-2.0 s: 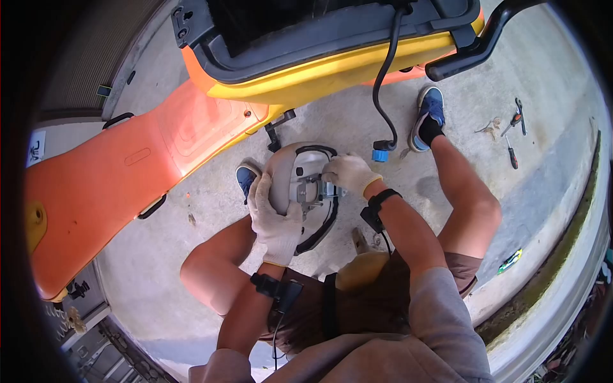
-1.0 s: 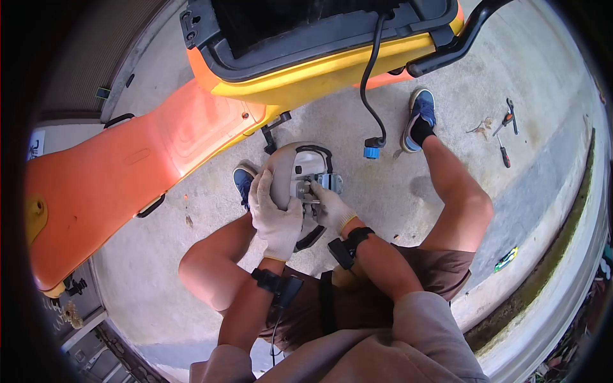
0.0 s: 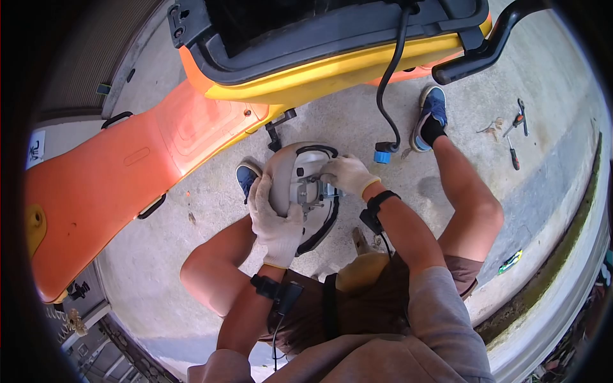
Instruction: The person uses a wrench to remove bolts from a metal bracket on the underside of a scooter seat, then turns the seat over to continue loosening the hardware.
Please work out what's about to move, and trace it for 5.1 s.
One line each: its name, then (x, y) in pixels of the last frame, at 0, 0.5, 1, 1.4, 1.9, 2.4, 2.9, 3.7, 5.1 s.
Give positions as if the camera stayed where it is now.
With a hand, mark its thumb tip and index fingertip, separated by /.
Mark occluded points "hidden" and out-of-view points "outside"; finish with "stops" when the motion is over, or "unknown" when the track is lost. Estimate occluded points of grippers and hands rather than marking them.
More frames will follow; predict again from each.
small metal wrench: (320, 177) (321, 176) (316, 198) (328, 191) (320, 176) (320, 185) (312, 200) (320, 178) (314, 201)
right hand: (324, 178)/(325, 176) (322, 178)/(322, 176) (317, 183)/(305, 189) (327, 188)/(326, 188) (327, 177)/(325, 175) (317, 182)/(320, 187) (316, 182)/(305, 188) (326, 177)/(325, 174) (312, 198)/(305, 200)

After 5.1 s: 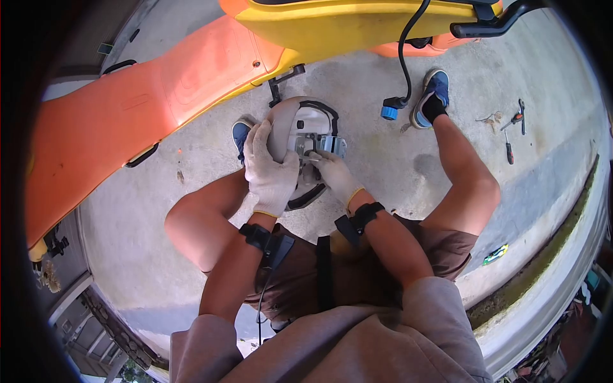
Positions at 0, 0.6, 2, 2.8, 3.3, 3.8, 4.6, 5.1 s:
small metal wrench: (311, 159) (327, 136) (315, 163) (319, 152) (321, 139) (323, 124) (318, 154) (327, 149)
right hand: (310, 155)/(303, 157) (332, 135)/(332, 134) (315, 152)/(318, 169) (320, 140)/(310, 145) (326, 138)/(326, 136) (324, 136)/(323, 133) (313, 147)/(318, 163) (327, 146)/(323, 146)

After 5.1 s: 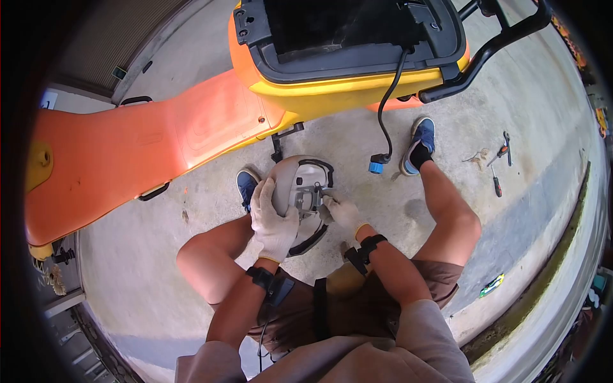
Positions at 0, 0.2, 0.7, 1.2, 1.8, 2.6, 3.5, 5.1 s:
gray scooter seat with metal bracket: (298, 201) (299, 200) (298, 198) (296, 195) (300, 193) (299, 199) (285, 197) (291, 191)
small metal wrench: (324, 199) (326, 193) (319, 182) (318, 176) (321, 197) (330, 185) (314, 171) (334, 219)
right hand: (324, 197)/(320, 197) (331, 191)/(330, 190) (326, 188)/(322, 187) (321, 185)/(322, 181) (325, 203)/(324, 200) (337, 192)/(330, 188) (317, 187)/(318, 179) (327, 191)/(334, 186)

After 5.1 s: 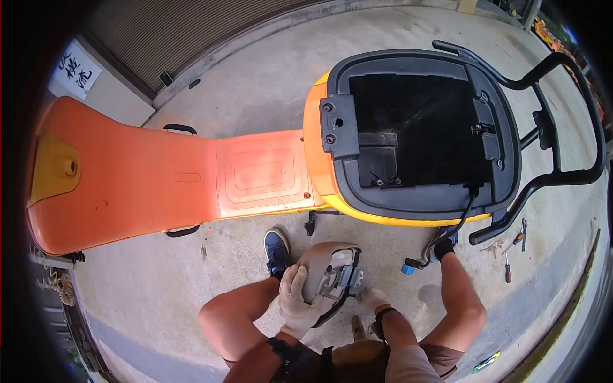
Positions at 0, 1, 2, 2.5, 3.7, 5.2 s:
small metal wrench: (351, 295) (347, 270) (339, 289) (342, 272) (337, 293) (341, 286)
left hand: (316, 289)/(305, 262) (319, 293)/(309, 265) (322, 263)/(310, 239) stops
right hand: (351, 269)/(357, 263) (349, 269)/(356, 265) (343, 291)/(338, 286) (343, 278)/(341, 276) (337, 286)/(329, 288) (337, 289)/(339, 286)

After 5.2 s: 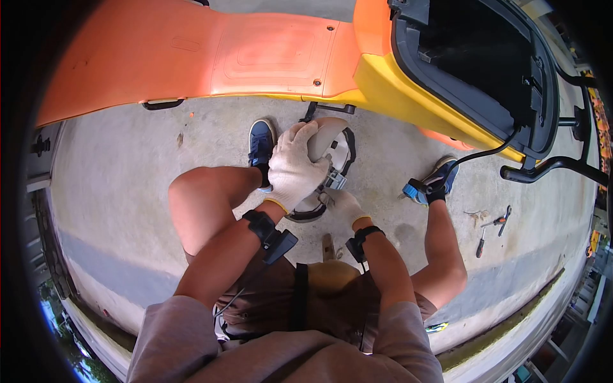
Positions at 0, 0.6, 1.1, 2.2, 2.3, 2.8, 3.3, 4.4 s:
small metal wrench: (325, 195) (322, 217) (328, 194) (310, 215) (315, 210) (338, 196) (333, 176) (318, 199)
right hand: (320, 197)/(322, 195) (331, 192)/(323, 190) (330, 194)/(325, 190) (312, 193)/(311, 198) (315, 191)/(309, 198) (335, 195)/(336, 192) (328, 190)/(329, 182) (318, 195)/(316, 198)

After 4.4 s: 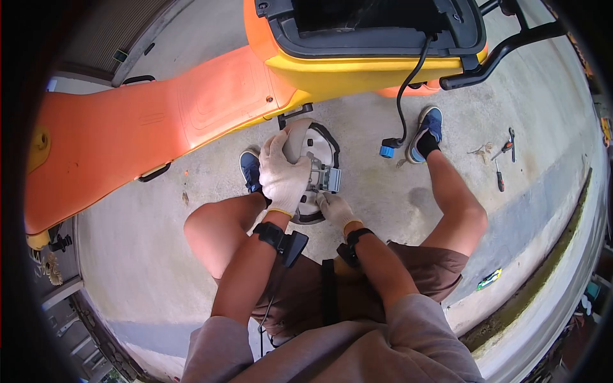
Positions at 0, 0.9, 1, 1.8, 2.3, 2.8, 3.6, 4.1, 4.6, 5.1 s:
gray scooter seat with metal bracket: (306, 170) (318, 174) (319, 177) (306, 176) (288, 176) (287, 174) (290, 168) (296, 168) (303, 166) (309, 164)
small metal wrench: (319, 198) (318, 196) (318, 197) (327, 210) (341, 201) (321, 173) (319, 177) (318, 185) (319, 186) (318, 191)
left hand: (301, 157)/(283, 133) (311, 164)/(295, 139) (310, 169)/(294, 144) (293, 170)/(278, 144) (286, 169)/(270, 146) (289, 164)/(272, 141) (290, 167)/(273, 144) (284, 169)/(274, 145) (290, 166)/(279, 142) (294, 167)/(286, 141)
right hand: (317, 194)/(318, 198) (320, 202)/(322, 203) (320, 203)/(322, 202) (316, 203)/(314, 201) (325, 191)/(326, 193) (318, 186)/(315, 181) (312, 180)/(313, 171) (318, 186)/(318, 179) (317, 192)/(324, 179) (327, 185)/(328, 185)

